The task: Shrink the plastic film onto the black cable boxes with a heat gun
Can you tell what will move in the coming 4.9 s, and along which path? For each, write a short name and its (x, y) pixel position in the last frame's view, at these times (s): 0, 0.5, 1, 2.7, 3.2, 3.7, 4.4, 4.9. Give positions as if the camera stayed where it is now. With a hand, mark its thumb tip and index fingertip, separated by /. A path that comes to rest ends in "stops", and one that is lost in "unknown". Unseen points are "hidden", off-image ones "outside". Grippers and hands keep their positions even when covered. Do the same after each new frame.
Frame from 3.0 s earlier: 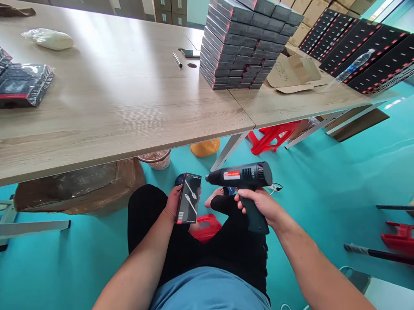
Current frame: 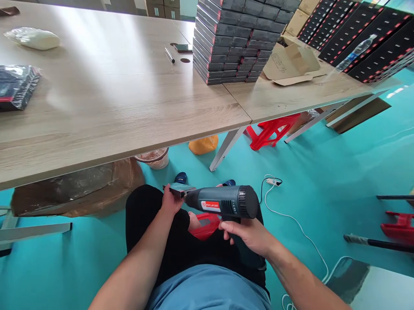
heat gun: (225, 201) (236, 206) (222, 195) (226, 203) (228, 189) (225, 179) (228, 191) (246, 195)
black cable box in film: (181, 189) (183, 190) (185, 195) (179, 189) (190, 199) (185, 189) (184, 194) (186, 191)
left hand: (171, 183)/(178, 181) (178, 189)/(180, 184) (181, 190)/(184, 183) (174, 183)/(181, 181) (187, 191)/(188, 184) (189, 193)/(188, 185) (180, 188)/(180, 183) (179, 190)/(181, 184)
right hand: (217, 221)/(218, 227) (234, 228)/(233, 232) (224, 219)/(226, 219) (222, 223)/(222, 228) (220, 210)/(218, 212) (227, 199)/(226, 201) (232, 213)/(232, 216) (245, 210)/(239, 209)

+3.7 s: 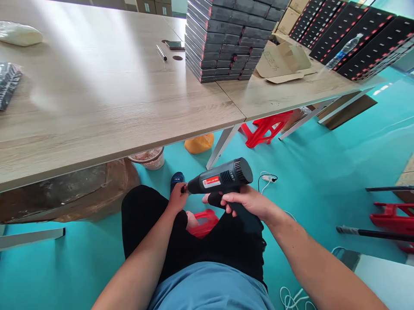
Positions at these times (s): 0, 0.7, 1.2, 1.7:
heat gun: (223, 177) (226, 189) (244, 193) (234, 210)
left hand: (188, 193)/(186, 185) (178, 188)/(178, 183) (178, 190)/(180, 184) (176, 184)/(184, 183)
right hand: (226, 197)/(224, 200) (231, 211)/(231, 214) (243, 208)/(238, 207) (242, 229)/(236, 228)

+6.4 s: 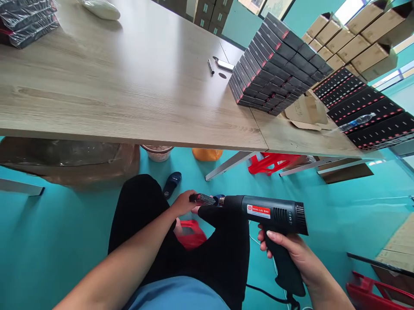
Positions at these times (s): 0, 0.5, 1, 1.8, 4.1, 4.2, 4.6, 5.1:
heat gun: (268, 214) (260, 215) (260, 213) (252, 229) (232, 209) (234, 200) (233, 216) (245, 214)
black cable box in film: (203, 200) (202, 205) (201, 205) (188, 197) hidden hidden (187, 198) (191, 197)
left hand: (199, 204)/(198, 201) (198, 208)/(198, 205) (200, 209)/(196, 206) (189, 187)/(192, 194) unknown
right hand: (266, 230)/(257, 229) (256, 230)/(249, 229) (257, 227)/(251, 228) (256, 249)/(245, 247) (227, 225)/(223, 226) (227, 214)/(224, 216) (232, 234)/(230, 236) (242, 225)/(234, 224)

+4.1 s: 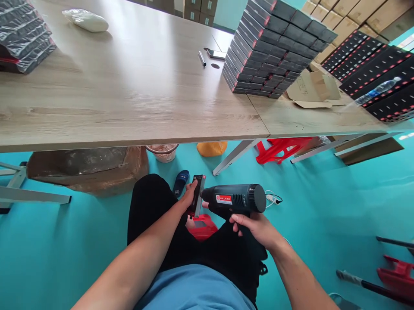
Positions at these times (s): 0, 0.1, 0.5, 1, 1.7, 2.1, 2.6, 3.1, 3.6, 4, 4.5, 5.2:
heat gun: (235, 198) (237, 189) (237, 204) (249, 202) (237, 193) (231, 210) (255, 192) (253, 187) (243, 178) (230, 195) (239, 195) (234, 212)
right hand: (231, 214)/(229, 214) (230, 203)/(228, 205) (236, 221)/(236, 223) (247, 212)/(240, 212) (238, 209)/(233, 209) (228, 228)/(227, 231) (251, 204)/(245, 205) (249, 199)/(244, 199) (239, 193)/(236, 200) (229, 220)/(231, 222) (242, 216)/(242, 219) (236, 234)/(236, 237)

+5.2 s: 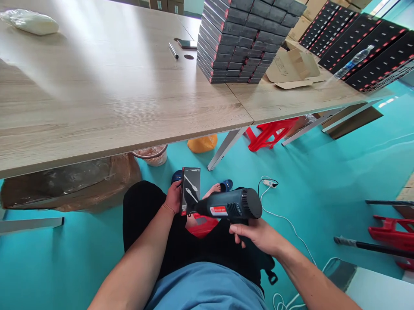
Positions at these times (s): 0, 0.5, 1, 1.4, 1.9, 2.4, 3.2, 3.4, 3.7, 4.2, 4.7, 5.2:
heat gun: (229, 206) (230, 206) (235, 191) (236, 190) (227, 193) (248, 196) (239, 196) (236, 179) (232, 165) (226, 188) (240, 206) (248, 197)
black cable box in film: (188, 187) (184, 184) (182, 181) (182, 182) (181, 181) (184, 185) (187, 187) (191, 192) (191, 195) (189, 192) (186, 189) (182, 188)
right hand: (232, 227)/(233, 230) (228, 223)/(228, 229) (227, 209)/(223, 211) (225, 207)/(221, 209) (226, 209)/(221, 210) (245, 210)/(239, 209) (235, 212)/(232, 219) (231, 193)/(227, 196) (228, 180)/(226, 185) (228, 208)/(230, 209) (240, 225)/(237, 227) (245, 215)/(239, 214)

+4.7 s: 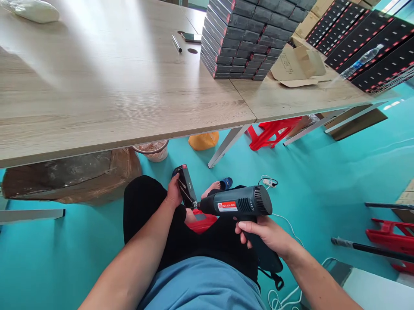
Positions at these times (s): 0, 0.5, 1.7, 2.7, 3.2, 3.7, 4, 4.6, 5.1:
heat gun: (238, 203) (246, 195) (248, 187) (229, 180) (219, 191) (226, 182) (231, 165) (238, 191) (229, 196)
left hand: (180, 173)/(186, 175) (174, 170)/(186, 174) (186, 179)/(201, 183) (186, 181)/(195, 183) (185, 180)/(193, 180) (185, 180)/(195, 179) (186, 181)/(199, 179) (185, 180)/(197, 178) (179, 175)/(189, 171)
right hand: (237, 222)/(235, 224) (243, 212)/(237, 212) (246, 199)/(241, 197) (224, 205)/(224, 206) (219, 215)/(223, 215) (225, 198)/(222, 198) (227, 183)/(227, 190) (232, 211)/(231, 211) (225, 214)/(225, 220)

